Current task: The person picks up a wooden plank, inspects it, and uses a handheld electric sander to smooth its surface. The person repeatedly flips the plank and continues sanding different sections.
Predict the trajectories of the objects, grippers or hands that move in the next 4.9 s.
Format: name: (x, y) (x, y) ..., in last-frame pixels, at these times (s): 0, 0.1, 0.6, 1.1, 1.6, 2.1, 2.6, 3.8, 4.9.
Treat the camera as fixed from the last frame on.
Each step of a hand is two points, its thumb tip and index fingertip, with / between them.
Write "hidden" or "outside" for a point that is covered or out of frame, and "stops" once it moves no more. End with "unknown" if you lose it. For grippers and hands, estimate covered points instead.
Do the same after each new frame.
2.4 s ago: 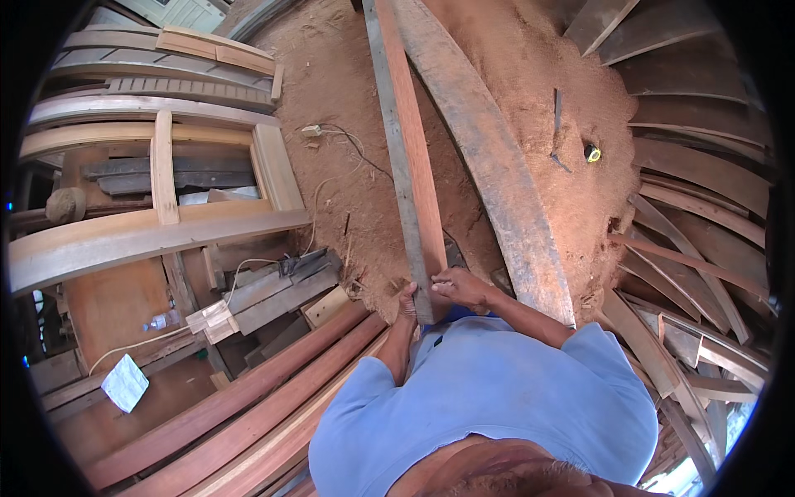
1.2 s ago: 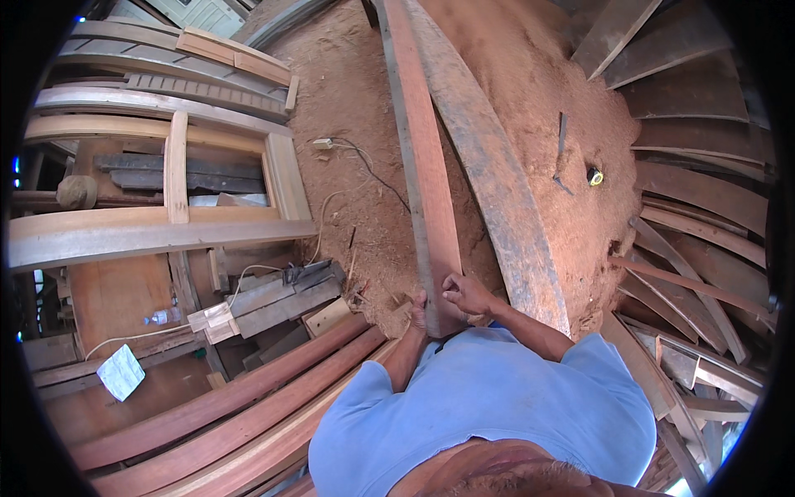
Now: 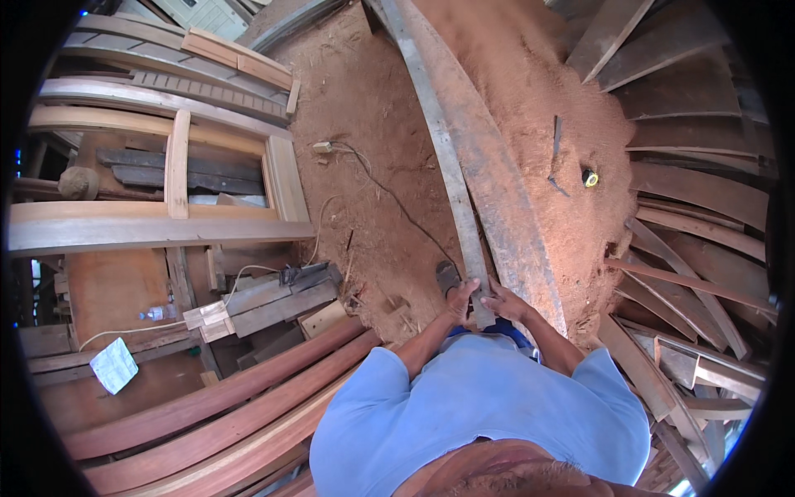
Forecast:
long reddish wooden plank: (445, 149) (449, 145) (551, 169) (510, 86) (447, 74) (423, 170) (422, 156) (436, 96) (406, 128)
left hand: (476, 280)/(485, 282) (484, 279)/(496, 280) (528, 260)/(547, 220) (483, 164)/(533, 127) (426, 165)/(487, 129) (382, 235)/(436, 206) (407, 196)/(459, 180) (387, 212)/(418, 64) (275, 183)/(343, 111)
right hand: (481, 300)/(483, 277) (490, 299)/(491, 274) (548, 353)/(619, 252) (536, 425)/(731, 174) (459, 388)/(676, 139) (486, 335)/(461, 278) (457, 331)/(471, 261) (434, 303)/(559, 80) (438, 342)/(552, 186)

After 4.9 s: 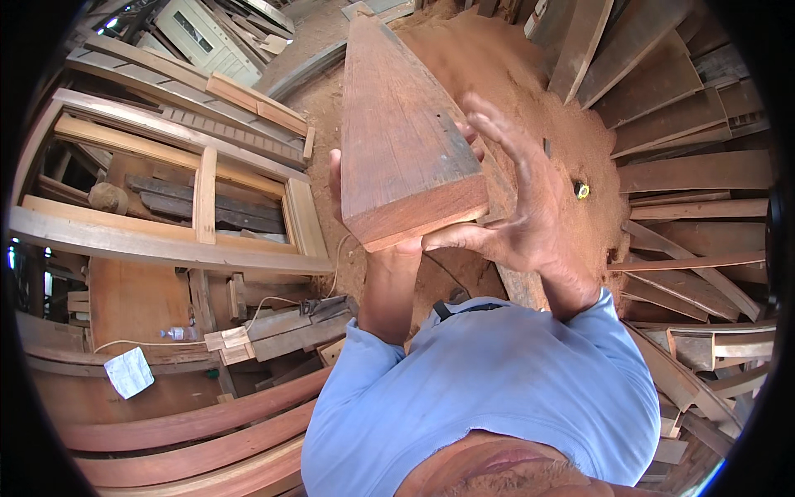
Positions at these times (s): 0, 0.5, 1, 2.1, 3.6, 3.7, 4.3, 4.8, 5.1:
long reddish wooden plank: (397, 124) (378, 90) (390, 98) (419, 168) (436, 140) (437, 137) (397, 90) (389, 78) (390, 77)
left hand: (317, 172)/(362, 125) (299, 147)/(325, 94) (295, 144)/(350, 86) (459, 283)/(449, 287) (438, 223)/(485, 211) (437, 221)/(484, 207) (408, 154)/(472, 117) (382, 141)/(453, 107) (383, 139)/(453, 108)
right hand: (428, 247)/(463, 126) (407, 178)/(466, 105) (422, 198)/(479, 119) (461, 294)/(473, 289) (465, 282)/(498, 220) (461, 278)/(496, 213) (407, 190)/(454, 67) (368, 189)/(422, 37) (365, 192)/(422, 36)

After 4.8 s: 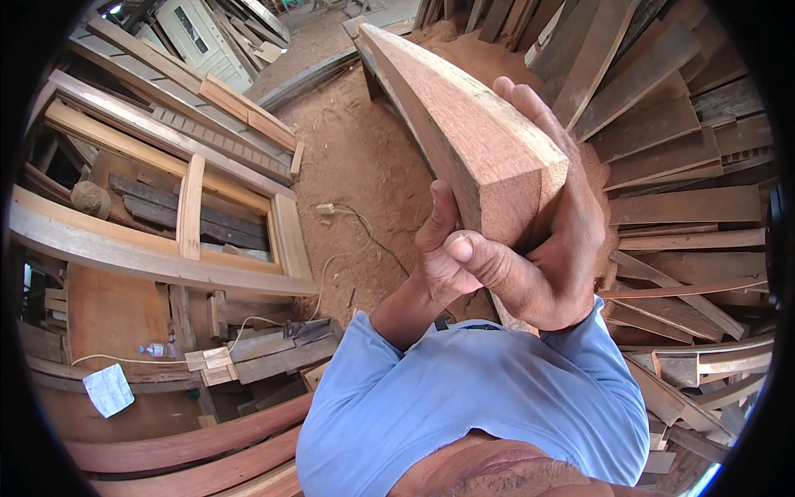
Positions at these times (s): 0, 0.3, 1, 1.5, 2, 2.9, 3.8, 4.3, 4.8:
long reddish wooden plank: (466, 124) (467, 124) (468, 114) (450, 115) (438, 146) (417, 167) (392, 178) (398, 186) (419, 188)
left hand: (442, 190)/(503, 157) (441, 188)/(503, 157) (433, 163)/(507, 130) (417, 163)/(493, 128) (417, 194)/(479, 168) (421, 259)/(458, 242) (411, 287)/(440, 274) (417, 284)/(446, 270) (423, 290)/(463, 283)
right hand: (453, 256)/(527, 96) (455, 262)/(531, 97) (465, 230)/(523, 77) (443, 233)/(509, 76) (410, 281)/(495, 93) (415, 312)/(465, 176) (397, 351)/(379, 302) (410, 358)/(408, 284) (444, 349)/(443, 294)

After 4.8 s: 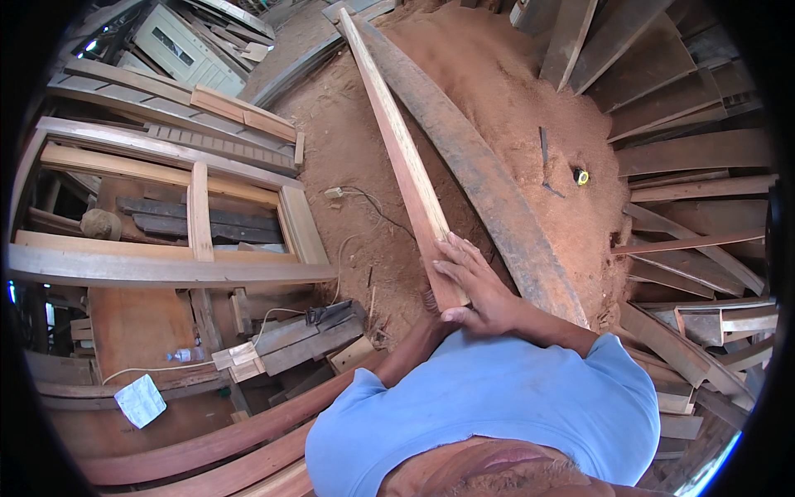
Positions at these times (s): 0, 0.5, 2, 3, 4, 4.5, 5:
long reddish wooden plank: (405, 155) (415, 154) (405, 178) (401, 179) (402, 159) stops
left hand: (425, 258)/(466, 247) (436, 255)/(480, 264) (409, 278)/(446, 263) (408, 279)/(446, 263) (413, 277)/(454, 260) stops
right hand: (447, 316)/(442, 259) (460, 215)/(437, 231) (446, 235)/(443, 236) (445, 236)/(443, 238) (473, 248)/(470, 252) stops

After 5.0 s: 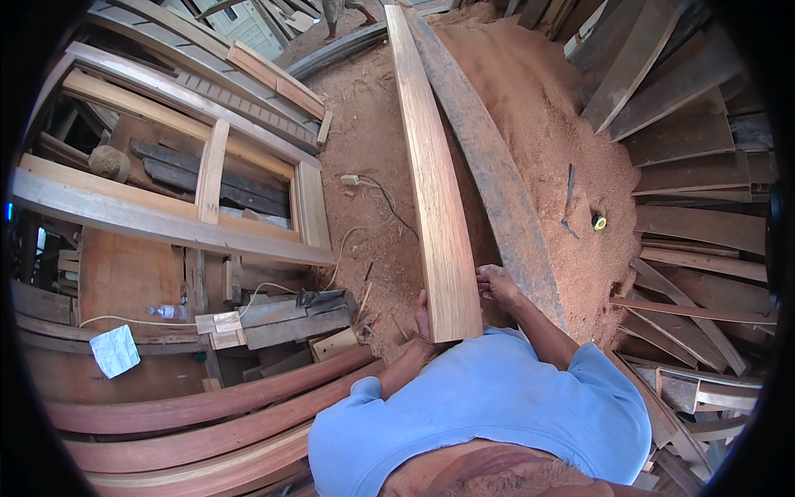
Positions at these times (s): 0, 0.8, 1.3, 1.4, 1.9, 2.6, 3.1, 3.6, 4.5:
long reddish wooden plank: (432, 170) (432, 188) (433, 185) (433, 184) (432, 183) (433, 183) (439, 194) (436, 201) (435, 182)
right hand: (482, 268)/(476, 273) (481, 269)/(476, 273) (481, 270)/(475, 274) (481, 270)/(475, 274) (481, 271)/(475, 275) (483, 270)/(477, 274) (462, 270)/(468, 256) (466, 270)/(459, 262) (472, 271)/(470, 265)

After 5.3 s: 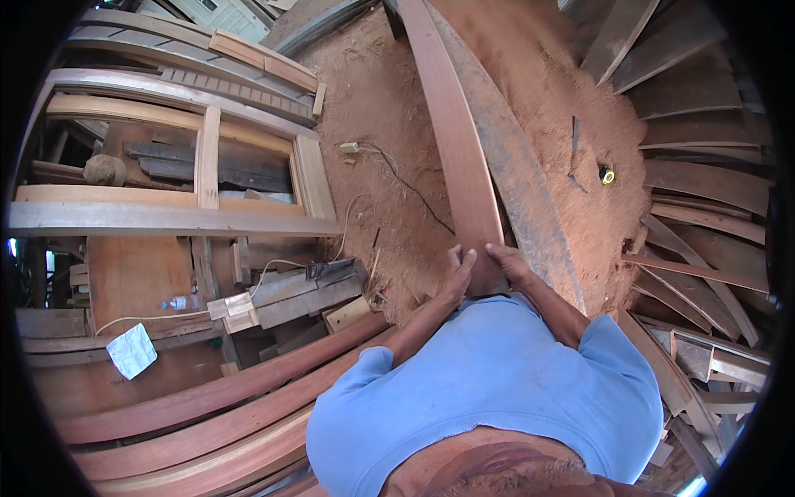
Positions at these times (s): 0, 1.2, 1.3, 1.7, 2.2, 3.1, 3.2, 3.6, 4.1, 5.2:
long reddish wooden plank: (457, 139) (454, 137) (454, 138) (464, 136) (469, 139) (474, 121) (473, 119) (476, 119) (462, 113) (463, 168)
left hand: (474, 251)/(457, 246) (475, 276)/(461, 263) (477, 276)/(463, 261) (496, 276)/(477, 257) (507, 284)/(479, 255) (514, 283)/(473, 259) (513, 284)/(473, 259) (510, 282)/(477, 260) (502, 279)/(473, 259) (478, 270)/(475, 259)
right hand: (489, 245)/(482, 252) (478, 247)/(484, 259) (477, 249)/(481, 260) (488, 248)/(481, 257) (480, 255)/(504, 239) (495, 257)/(503, 250) (494, 257)/(504, 250) (487, 257)/(509, 245) (480, 251)/(502, 244) (546, 305)/(551, 303)

